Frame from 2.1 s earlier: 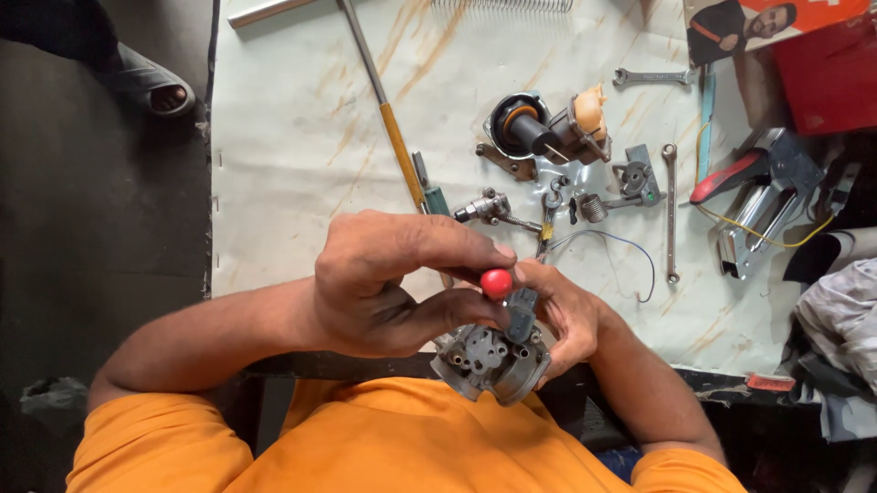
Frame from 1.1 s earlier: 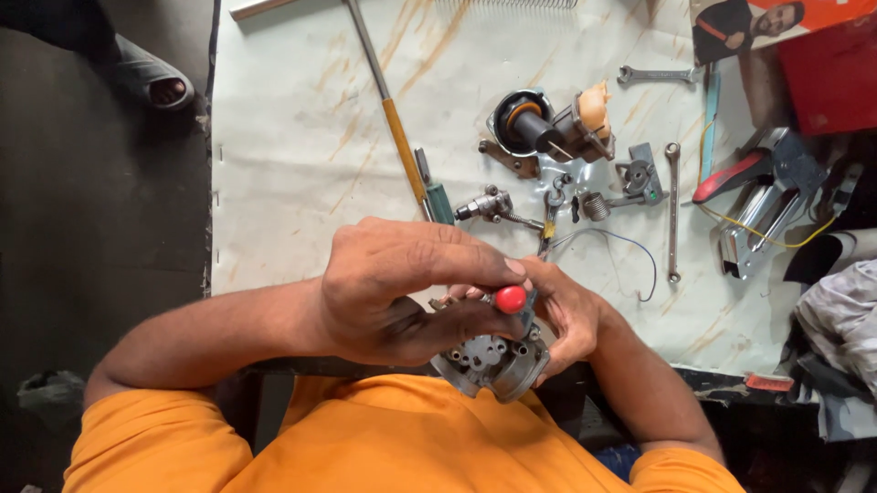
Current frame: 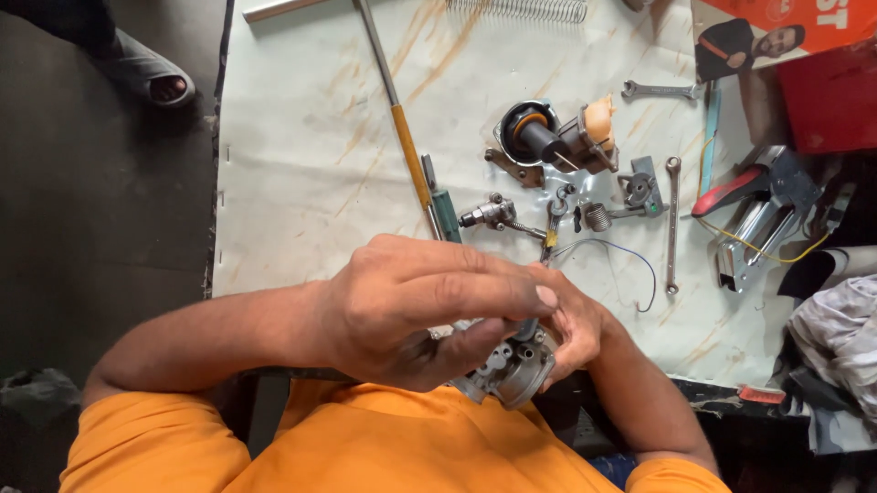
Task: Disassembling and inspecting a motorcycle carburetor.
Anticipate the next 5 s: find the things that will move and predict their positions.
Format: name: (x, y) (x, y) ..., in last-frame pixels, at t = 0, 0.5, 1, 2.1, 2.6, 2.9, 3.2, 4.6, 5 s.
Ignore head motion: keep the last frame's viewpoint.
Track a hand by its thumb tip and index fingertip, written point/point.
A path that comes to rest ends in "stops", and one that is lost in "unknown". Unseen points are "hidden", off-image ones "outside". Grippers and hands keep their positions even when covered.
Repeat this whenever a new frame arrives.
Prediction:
red-handled screwdriver: hidden hidden hidden (446, 234) (481, 213) (486, 213) (492, 221) hidden hidden
left hand: (506, 316)/(540, 291) (522, 340)/(543, 306) (502, 306)/(536, 298) (456, 227)/(486, 152) (487, 237)/(508, 184) (479, 234)/(501, 182) (482, 238)/(510, 186) (493, 308)/(540, 283) (504, 327)/(529, 281)
right hand: (549, 380)/(490, 320) (542, 371)/(480, 302) (545, 383)/(476, 293) (548, 395)/(485, 304) (561, 388)/(480, 297) (568, 388)/(482, 300) (570, 381)/(481, 304) (556, 378)/(475, 284) (558, 385)/(484, 305)

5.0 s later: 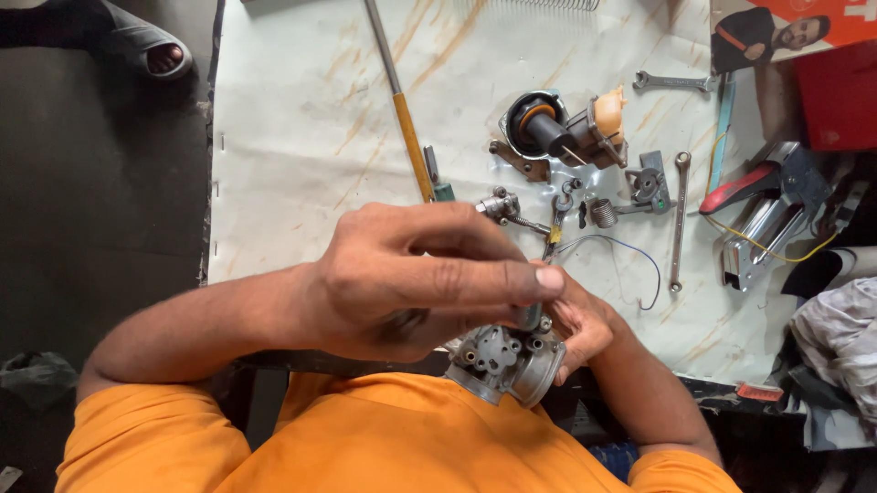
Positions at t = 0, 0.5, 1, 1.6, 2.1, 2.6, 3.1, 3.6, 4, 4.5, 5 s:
red-handled screwdriver: hidden hidden hidden hidden hidden (517, 351) (531, 355) (519, 338) (514, 331) (526, 320) (509, 346)
left hand: (517, 322)/(547, 276) (515, 332)/(532, 295) (520, 333)/(530, 293) (511, 312)/(533, 279) (506, 326)/(518, 294) (498, 347)/(517, 335) (501, 341)/(537, 332) (496, 332)/(513, 302) (492, 329)/(503, 292) (511, 368)/(523, 312) (504, 389)/(522, 361)
right hand: (561, 379)/(487, 297) (561, 381)/(490, 300) (562, 384)/(491, 304) (560, 384)/(479, 273) (556, 381)/(494, 309) (567, 406)/(475, 311) (565, 429)/(485, 317) (578, 423)/(488, 316) (560, 413)/(487, 304) (555, 403)/(482, 306) (541, 407)/(479, 308)

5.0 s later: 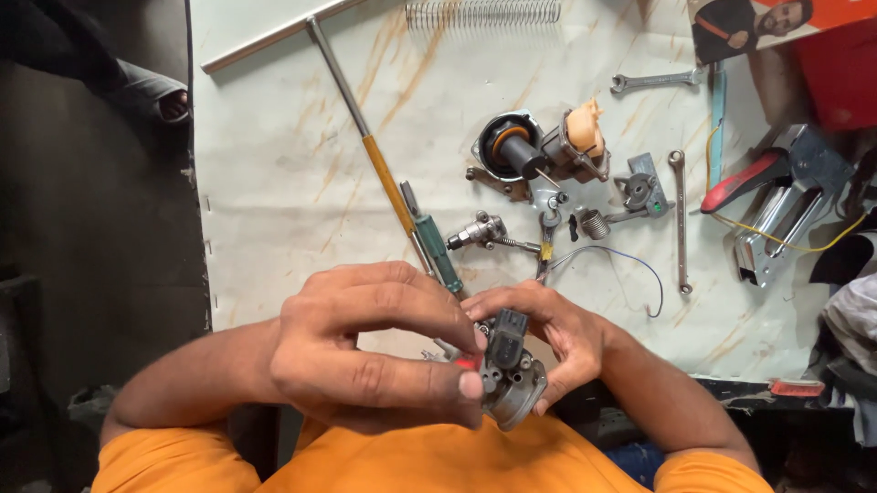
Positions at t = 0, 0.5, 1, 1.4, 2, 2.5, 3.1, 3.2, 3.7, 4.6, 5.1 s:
grey metal carburetor body: (507, 374) (510, 370) (517, 369) (515, 380) (509, 393) (518, 391) (531, 403) (548, 398) (542, 388) (508, 382) (500, 381)
red-handled screwdriver: (466, 363) (482, 377) (475, 337) (444, 337) hidden hidden (402, 343) (391, 334) (386, 323) (421, 312) (420, 311)
left hand: (466, 405)/(473, 380) (447, 414)/(478, 402) (473, 389)/(469, 345) (468, 363)/(445, 311) (463, 364)/(449, 318) (448, 335)/(456, 319) (440, 353)/(416, 313) (434, 344)/(412, 304) (431, 334)/(410, 294) (452, 332)/(441, 295) (448, 332)/(430, 294)
right hand: (540, 410)/(473, 313) (541, 412)/(471, 318) (548, 407)/(479, 313) (561, 405)/(497, 303) (551, 397)/(491, 295) (551, 391)/(497, 288) (545, 359)/(493, 276) (557, 339)/(514, 273) (545, 338)/(500, 274) (543, 388)/(483, 324) (536, 388)/(467, 313)

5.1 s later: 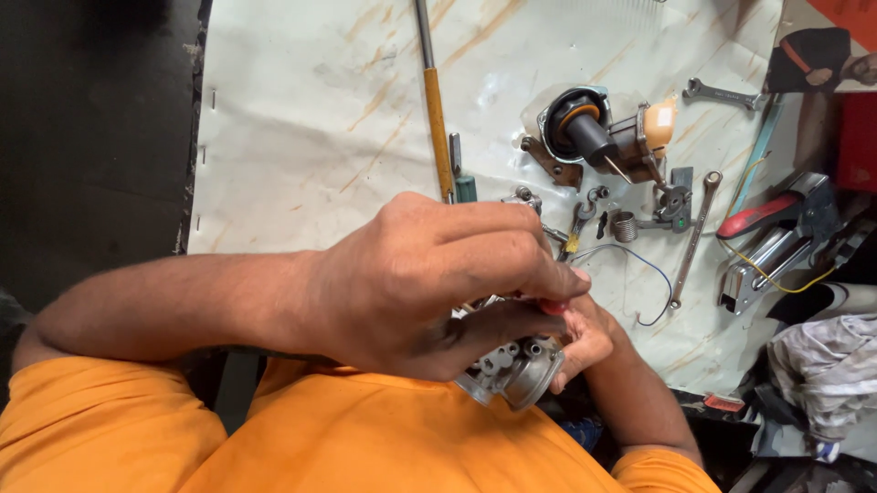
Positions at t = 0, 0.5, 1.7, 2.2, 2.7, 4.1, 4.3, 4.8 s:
grey metal carburetor body: (511, 368) (501, 370) (558, 302) (519, 208) (563, 250) (574, 313) (552, 262) (577, 258)
red-handled screwdriver: (554, 307) (616, 345) hidden (522, 275) stops
left hand: (556, 332)/(563, 287) (567, 348)/(600, 306) (541, 353)/(573, 255) (499, 210)/(536, 182) (536, 293)/(600, 200) (505, 401)/(603, 227) (529, 363)/(580, 192) (547, 270)/(537, 197)
right hand: (550, 382)/(485, 292) (550, 401)/(484, 299) (506, 383)/(651, 283) (719, 343)/(693, 190) (585, 348)/(610, 187) (606, 345)/(635, 222) (550, 295)/(590, 192) (650, 313)/(559, 194)

